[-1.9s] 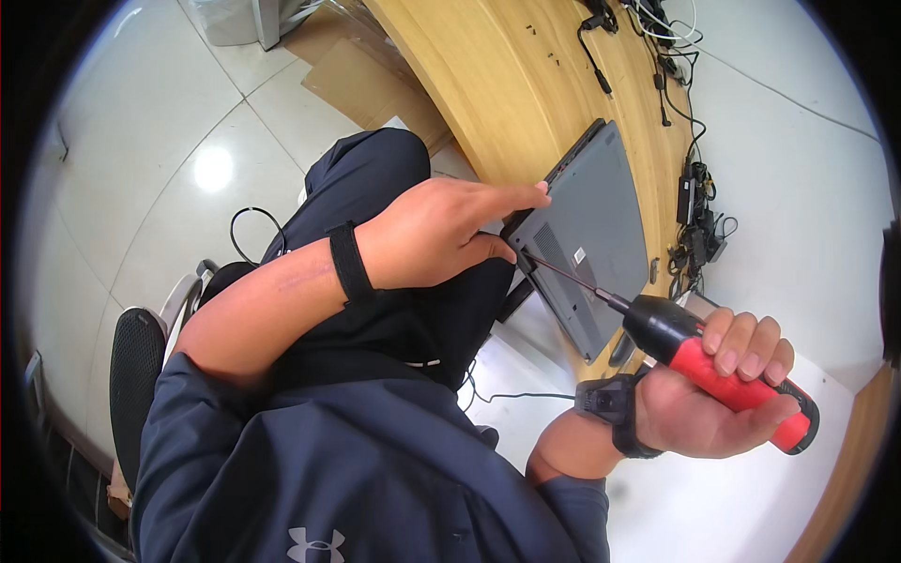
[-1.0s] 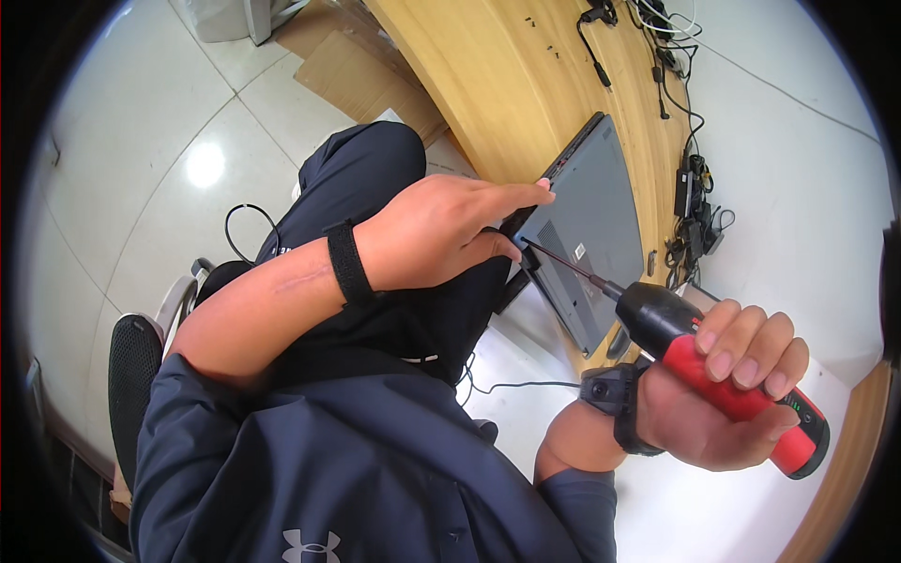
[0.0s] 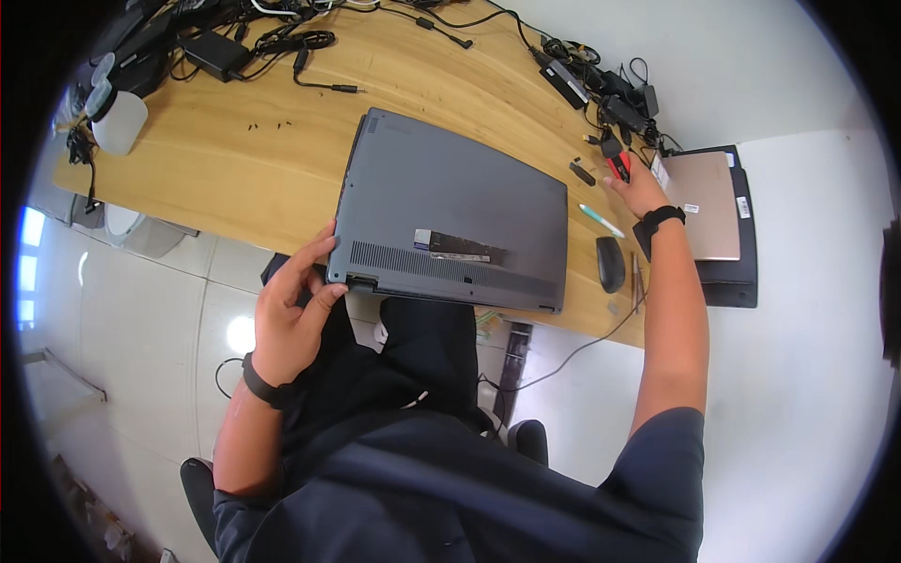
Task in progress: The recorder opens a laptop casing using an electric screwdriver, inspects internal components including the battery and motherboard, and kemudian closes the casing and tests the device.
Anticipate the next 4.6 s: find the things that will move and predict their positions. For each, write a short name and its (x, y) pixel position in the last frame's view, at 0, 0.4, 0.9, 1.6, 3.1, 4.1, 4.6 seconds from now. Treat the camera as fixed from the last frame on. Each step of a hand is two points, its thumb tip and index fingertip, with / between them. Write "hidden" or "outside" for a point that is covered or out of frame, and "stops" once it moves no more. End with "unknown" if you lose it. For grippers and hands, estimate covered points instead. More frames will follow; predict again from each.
gray laptop bottom cover: (453, 214) (459, 218) (463, 211) (493, 97) (471, 111) stops
left hand: (338, 289)/(330, 246) (332, 290)/(325, 245) (331, 281)/(323, 231) (354, 90)/(365, 80) (394, 226)/(416, 205) (393, 236)/(424, 210) (399, 236)/(435, 211)
right hand: (605, 179)/(618, 162) (601, 176)/(610, 155) (549, 296)/(557, 271) (596, 150)/(591, 139) (492, 225)/(476, 219) (479, 220)/(459, 216) (470, 217)/(447, 212)

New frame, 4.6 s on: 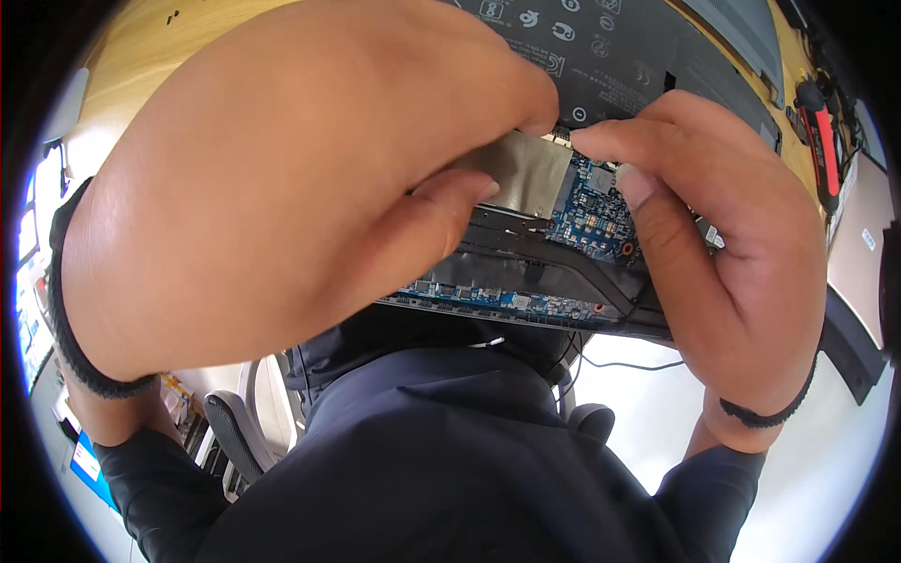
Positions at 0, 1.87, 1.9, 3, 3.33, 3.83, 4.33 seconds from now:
left hand: (448, 177)/(551, 126) (496, 161)/(586, 119) (509, 167)/(601, 128) (450, 145)/(535, 106) (428, 159)/(514, 117) (408, 184)/(498, 141) (409, 124)/(492, 90)
right hand: (638, 163)/(584, 134) (657, 167)/(613, 141) (660, 162)/(614, 137) (644, 149)/(607, 138) (639, 149)/(605, 137) (651, 157)/(614, 144) (660, 150)/(617, 134)

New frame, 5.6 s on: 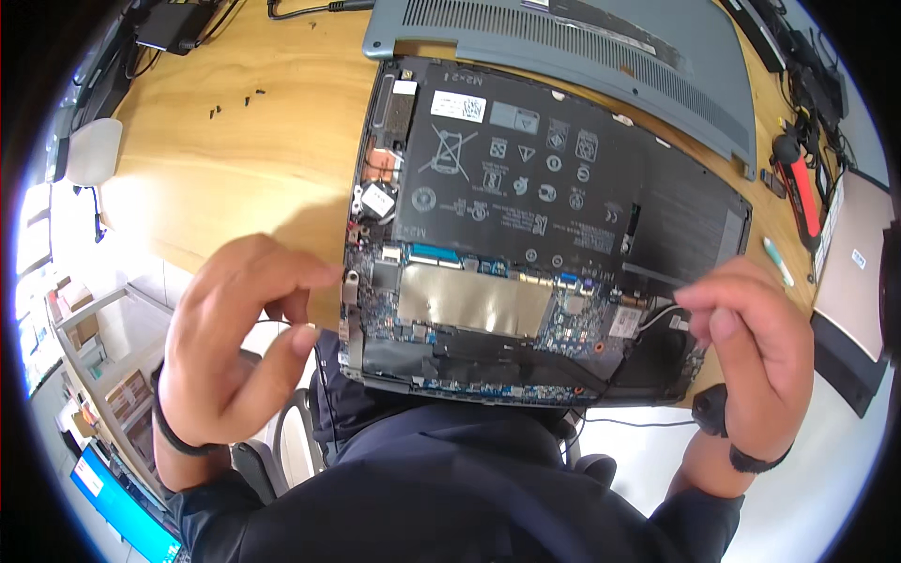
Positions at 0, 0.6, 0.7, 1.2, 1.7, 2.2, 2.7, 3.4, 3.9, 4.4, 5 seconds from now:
gray laptop bottom cover: (591, 37) (591, 37) (591, 37) (591, 37) (591, 37) (591, 37) (591, 37) (591, 37) outside (629, 55) (557, 275)
left hand: (311, 332)/(329, 273) (415, 435)/(402, 293) (433, 445)/(427, 293) (461, 420)/(491, 278) (417, 390)/(486, 305) (406, 386)/(466, 292) (417, 388)/(471, 290) (444, 446)/(474, 311) outside/(395, 7) (81, 243)/(282, 129) (247, 393)/(335, 330)
right hand: (719, 314)/(694, 301) (657, 321)/(629, 303) (640, 316)/(607, 305) (617, 301)/(581, 283) (610, 292)/(575, 275) (621, 292)/(586, 275) (605, 289)/(571, 272) (734, 218)/(711, 204) (739, 96)/(737, 100) (801, 220)/(793, 181) (726, 319)/(741, 279)

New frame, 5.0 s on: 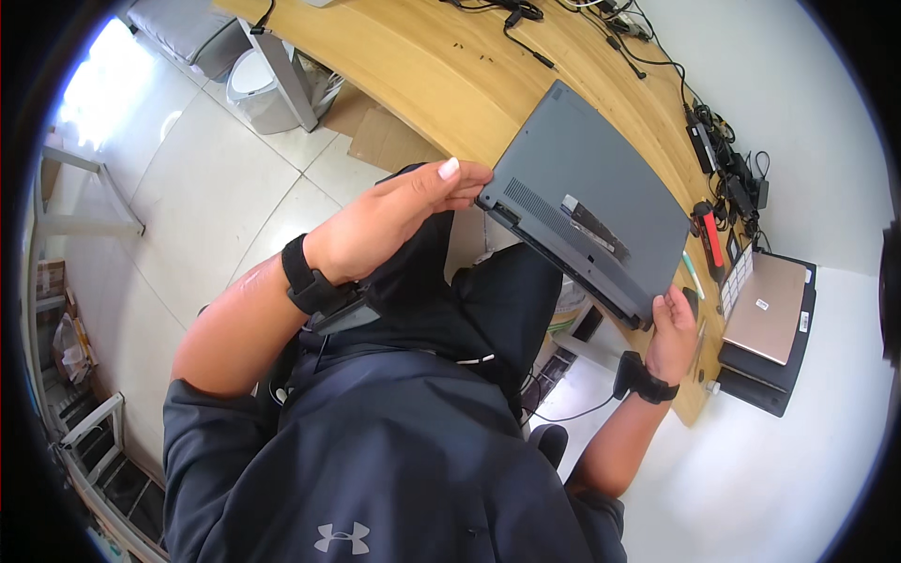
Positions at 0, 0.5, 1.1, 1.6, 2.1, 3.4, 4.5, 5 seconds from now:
gray laptop bottom cover: (591, 200) (587, 205) (583, 207) (573, 216) (573, 218) (569, 220) (564, 234) (557, 235)
dark gray laptop: (583, 214) (583, 214) (581, 214) (571, 221) (570, 222) (571, 222) (557, 234) (553, 237)
left hand: (445, 159)/(489, 174) (451, 170)/(487, 178) (472, 184)/(472, 213) (445, 186)/(452, 224) (465, 205)/(452, 254) (467, 178)/(463, 229) (436, 149)/(442, 182) (442, 146)/(438, 186)
right hand: (658, 297)/(667, 278) (656, 294)/(663, 277) (644, 298)/(655, 282) (637, 318)/(642, 313) (567, 298)/(534, 324) (598, 303)/(553, 327) (607, 337)/(578, 356) (601, 340)/(577, 354)

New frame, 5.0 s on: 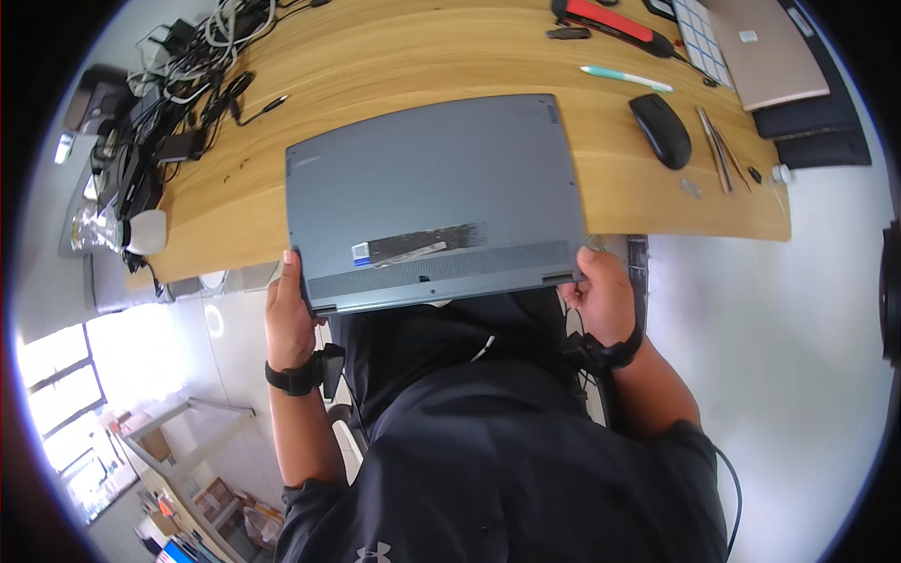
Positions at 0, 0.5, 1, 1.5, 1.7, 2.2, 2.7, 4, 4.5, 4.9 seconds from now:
gray laptop bottom cover: (434, 201) (429, 201) (431, 242) (445, 301) (447, 322) (403, 365) (350, 397) (411, 388) (450, 386) (452, 392)
dark gray laptop: (434, 205) (430, 204) (431, 242) (442, 294) (444, 313) (399, 356) (346, 389) (409, 381) (449, 380) (452, 387)
left hand: (282, 252)/(317, 269) (305, 242)/(347, 254) (312, 308)/(335, 277) (324, 361)/(336, 339) (317, 371)/(334, 343) (317, 387)/(333, 364) (329, 399)/(330, 382) (372, 409)/(356, 385) (449, 393)/(442, 378) (450, 404)/(438, 377)
right hand: (583, 245)/(571, 278) (611, 224)/(577, 241) (618, 283)/(591, 244) (580, 302)/(562, 272) (569, 309)/(560, 269) (537, 330)/(543, 275) (354, 398)/(335, 379) (492, 379)/(486, 344) (534, 377)/(529, 337) (538, 379)/(535, 359)

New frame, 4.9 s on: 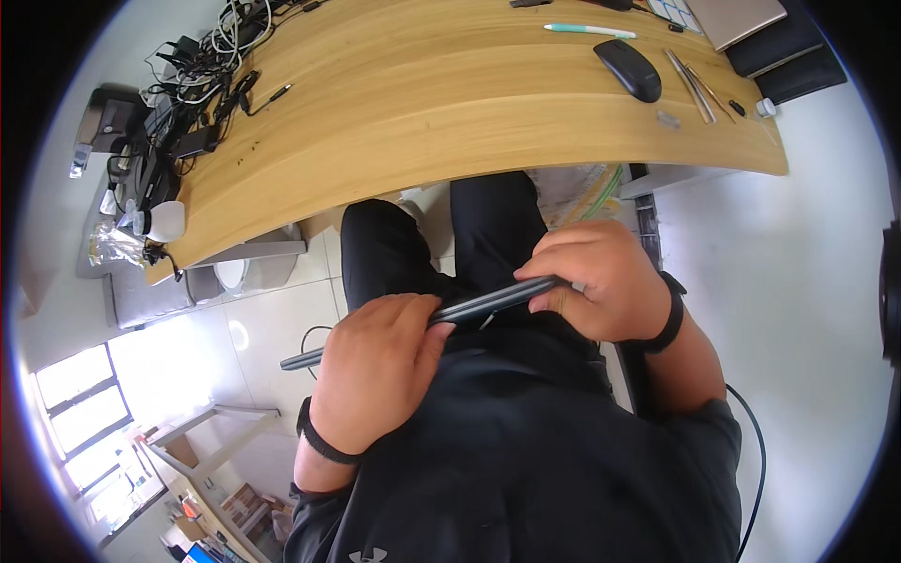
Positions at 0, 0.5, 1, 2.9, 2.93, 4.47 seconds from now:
gray laptop bottom cover: (450, 318) (437, 340) (416, 346) (355, 361) (356, 360) (350, 345)
dark gray laptop: (450, 312) (436, 334) (416, 338) (354, 343) (355, 342) (349, 335)
left hand: (449, 332)/(436, 304) (447, 349)/(441, 316) (369, 363)/(366, 326) (270, 390)/(232, 336) (270, 387)/(231, 335) (319, 375)/(249, 334)
right hand: (538, 303)/(530, 278) (485, 349)/(479, 312) (476, 350)/(468, 315) (457, 361)/(451, 325) (457, 360)/(448, 323) (440, 348)/(449, 313)

